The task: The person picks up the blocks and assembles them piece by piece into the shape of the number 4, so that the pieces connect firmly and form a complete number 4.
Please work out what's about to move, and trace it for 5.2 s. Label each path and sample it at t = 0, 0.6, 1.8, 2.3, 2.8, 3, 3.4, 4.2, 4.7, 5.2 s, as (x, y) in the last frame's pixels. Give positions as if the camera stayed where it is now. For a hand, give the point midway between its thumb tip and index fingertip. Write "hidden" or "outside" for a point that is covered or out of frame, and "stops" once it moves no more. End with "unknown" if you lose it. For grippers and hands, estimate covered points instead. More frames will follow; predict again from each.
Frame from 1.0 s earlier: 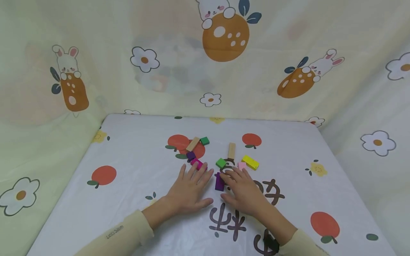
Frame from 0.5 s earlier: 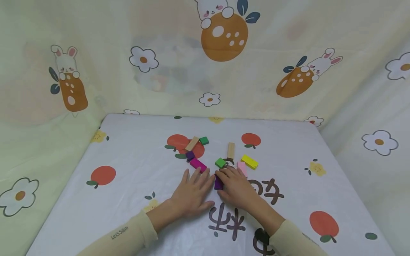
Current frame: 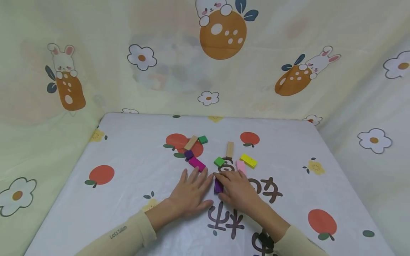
long purple block: (218, 185) (219, 203) stops
light pink block: (241, 167) (241, 167) (241, 167) (237, 168) (234, 172) (226, 178) (220, 182) (218, 185) stops
right hand: (223, 183) (223, 201) (248, 171) (242, 167) (237, 169) (229, 176) (222, 182) stops

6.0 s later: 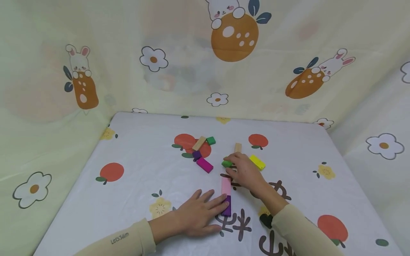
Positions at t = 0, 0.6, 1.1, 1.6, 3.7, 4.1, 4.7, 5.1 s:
light green cube: (227, 164) (227, 163) (227, 163) (226, 164) (226, 175) stops
right hand: (230, 164) (229, 160) (229, 162) (229, 163) (229, 176) stops

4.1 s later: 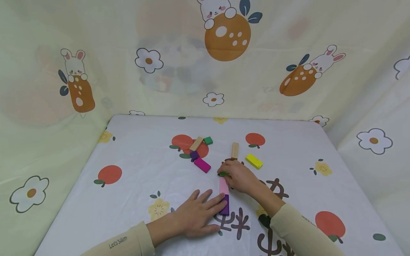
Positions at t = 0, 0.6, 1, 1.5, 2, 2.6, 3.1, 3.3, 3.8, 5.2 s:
yellow block: (254, 161) (254, 161) (254, 161) (254, 161) (253, 160) (251, 160) (248, 161) (245, 162) (238, 170) (234, 175)
right hand: (226, 175) (227, 175) (227, 175) (227, 174) (238, 160) (255, 157) (254, 158) (250, 160) (241, 167) (236, 173)

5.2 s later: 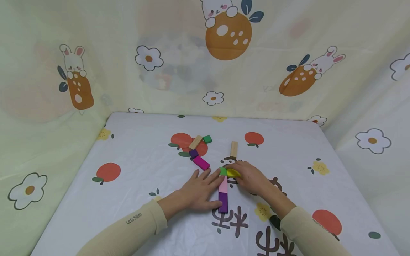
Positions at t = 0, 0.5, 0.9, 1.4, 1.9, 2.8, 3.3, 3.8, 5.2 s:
magenta block: (201, 164) (201, 164) (201, 164) (201, 164) (201, 164) (206, 167) (207, 167) (209, 169) (215, 171)

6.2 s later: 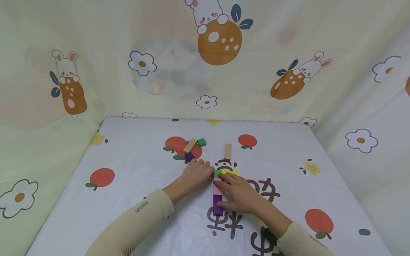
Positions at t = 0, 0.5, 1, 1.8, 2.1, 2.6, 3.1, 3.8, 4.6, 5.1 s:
left hand: (217, 173) (217, 173) (221, 181) (225, 186) stops
right hand: (222, 191) (221, 191) (221, 191) (222, 191) (222, 191) (226, 186) (229, 170) (230, 160) (230, 153) (229, 152)

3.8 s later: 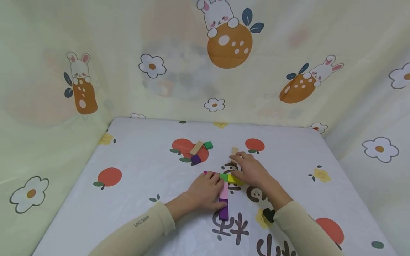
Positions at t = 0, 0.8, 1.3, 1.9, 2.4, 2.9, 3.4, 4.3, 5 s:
plain wooden block: (234, 153) (234, 156) (233, 155) (233, 156) (229, 158) (225, 162) (224, 165) stops
right hand: (237, 163) (236, 156) (236, 155) (236, 155) (231, 157) (227, 160) (226, 163) stops

